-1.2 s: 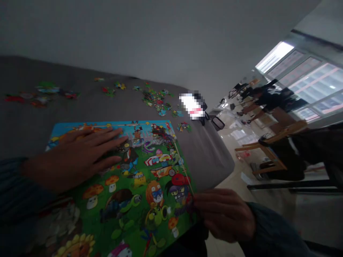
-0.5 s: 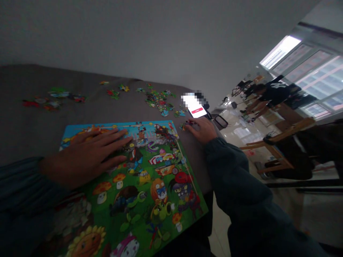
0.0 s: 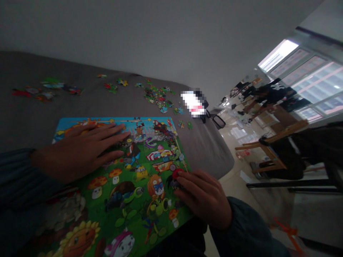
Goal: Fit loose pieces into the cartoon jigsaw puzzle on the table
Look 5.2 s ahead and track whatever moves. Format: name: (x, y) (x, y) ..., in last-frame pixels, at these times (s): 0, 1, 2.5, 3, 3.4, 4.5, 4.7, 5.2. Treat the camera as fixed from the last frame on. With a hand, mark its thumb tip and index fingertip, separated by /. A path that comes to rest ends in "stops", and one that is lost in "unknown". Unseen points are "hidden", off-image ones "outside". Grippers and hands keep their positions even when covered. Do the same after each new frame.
green patterned puzzle piece: (182, 125) (182, 125) (171, 157) (173, 151) stops
sky-blue puzzle piece: (163, 110) (163, 110) (163, 110) (163, 110) (163, 110) (163, 110) (162, 109) (134, 116)
right hand: (176, 193)/(175, 182) (178, 212)/(174, 191) (171, 160)/(167, 155) (171, 162)/(166, 145) (170, 163)/(164, 141) (165, 111)/(167, 106) (161, 113)/(163, 109) (142, 114)/(133, 116)

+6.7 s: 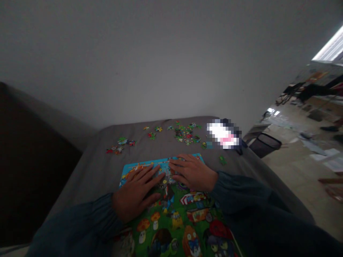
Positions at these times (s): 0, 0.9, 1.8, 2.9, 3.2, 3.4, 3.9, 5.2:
green and white puzzle piece: hidden hidden hidden hidden hidden hidden (185, 139) (159, 217)
dark green puzzle piece: hidden hidden hidden hidden hidden (179, 139) (179, 141) (179, 149)
right hand: (172, 178)/(168, 167) (169, 194)/(167, 167) (167, 189)/(169, 166) (171, 186)/(169, 166) (175, 159)/(174, 153) (178, 141)/(183, 139) (184, 144)/(183, 144) (163, 229)/(160, 226)

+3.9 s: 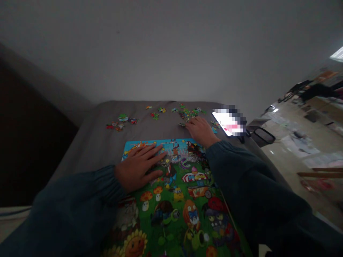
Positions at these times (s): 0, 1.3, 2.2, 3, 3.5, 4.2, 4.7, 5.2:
green and white puzzle piece: (189, 123) (161, 191) hidden (155, 187) (159, 199) (157, 202) (176, 208) (162, 196)
dark green puzzle piece: (182, 124) (182, 132) stops
right hand: (188, 128)/(186, 127) (166, 201)/(163, 199) (160, 210)/(161, 191) (159, 210)/(156, 189) (168, 220)/(160, 208) (165, 226)/(160, 212) (185, 238)/(171, 211) (166, 218)/(165, 202)

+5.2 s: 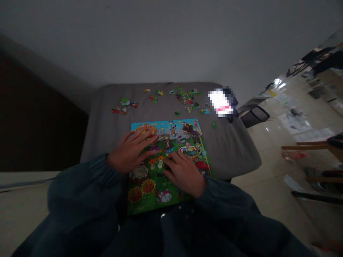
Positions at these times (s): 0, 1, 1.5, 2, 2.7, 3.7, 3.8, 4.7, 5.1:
green and white puzzle piece: (162, 161) (149, 170) (154, 167) (154, 167) hidden hidden hidden hidden hidden
red puzzle piece: (115, 111) (115, 111) (115, 111) (115, 111) hidden (150, 96) (152, 97) (204, 163) (205, 151)
left hand: (155, 152)/(158, 138) (142, 180)/(146, 163) (142, 179)/(145, 161) (142, 178)/(145, 162) (124, 119)/(125, 111) (154, 96)/(152, 94) (157, 97)/(155, 94) (204, 168)/(205, 166) (188, 150)/(185, 149)
right hand: (166, 173)/(165, 164) (153, 172)/(151, 171) (157, 168)/(152, 167) (158, 173)/(154, 164) (230, 149)/(225, 145) (231, 148)/(225, 145) (232, 148)/(226, 145) (207, 171)/(203, 166) (209, 159)/(206, 151)

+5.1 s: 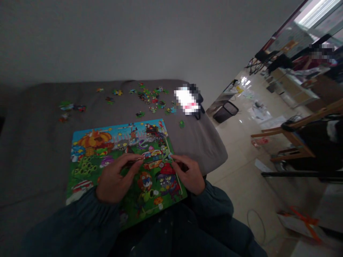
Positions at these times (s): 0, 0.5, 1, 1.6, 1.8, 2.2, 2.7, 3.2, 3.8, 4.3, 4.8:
red puzzle piece: (169, 157) (171, 161) (171, 164) (167, 168) (167, 168) (167, 168) (167, 168) (164, 167) (167, 168) (166, 168) (161, 170)
left hand: (143, 161)/(142, 159) (145, 164)/(148, 161) (146, 165)/(150, 161) (148, 165)/(151, 162) (148, 165)/(151, 163) (148, 165)/(152, 161) (149, 164)/(152, 158) (152, 171)/(152, 152) (149, 167)/(155, 157) (155, 189)/(164, 183) (157, 212)/(166, 200)
right hand: (174, 165)/(171, 156) (174, 166)/(171, 158) (177, 169)/(172, 161) (173, 176)/(168, 167) (174, 176)/(168, 165) (174, 176)/(168, 166) (174, 176)/(168, 165) (171, 181)/(165, 164) (174, 170)/(173, 167) (174, 166)/(169, 163) (166, 173)/(159, 170)

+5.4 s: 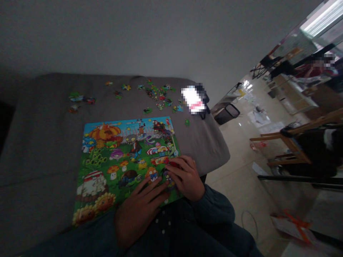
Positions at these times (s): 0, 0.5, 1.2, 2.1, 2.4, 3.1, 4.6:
red puzzle piece: (168, 165) (167, 164) (168, 161) (168, 157) (168, 160) (167, 155) (168, 163)
right hand: (170, 172)/(165, 167) (169, 181)/(165, 167) (167, 170)/(166, 160) (169, 158)/(168, 160) (171, 168)/(167, 165) (167, 155)/(164, 154) (172, 171)/(164, 166)

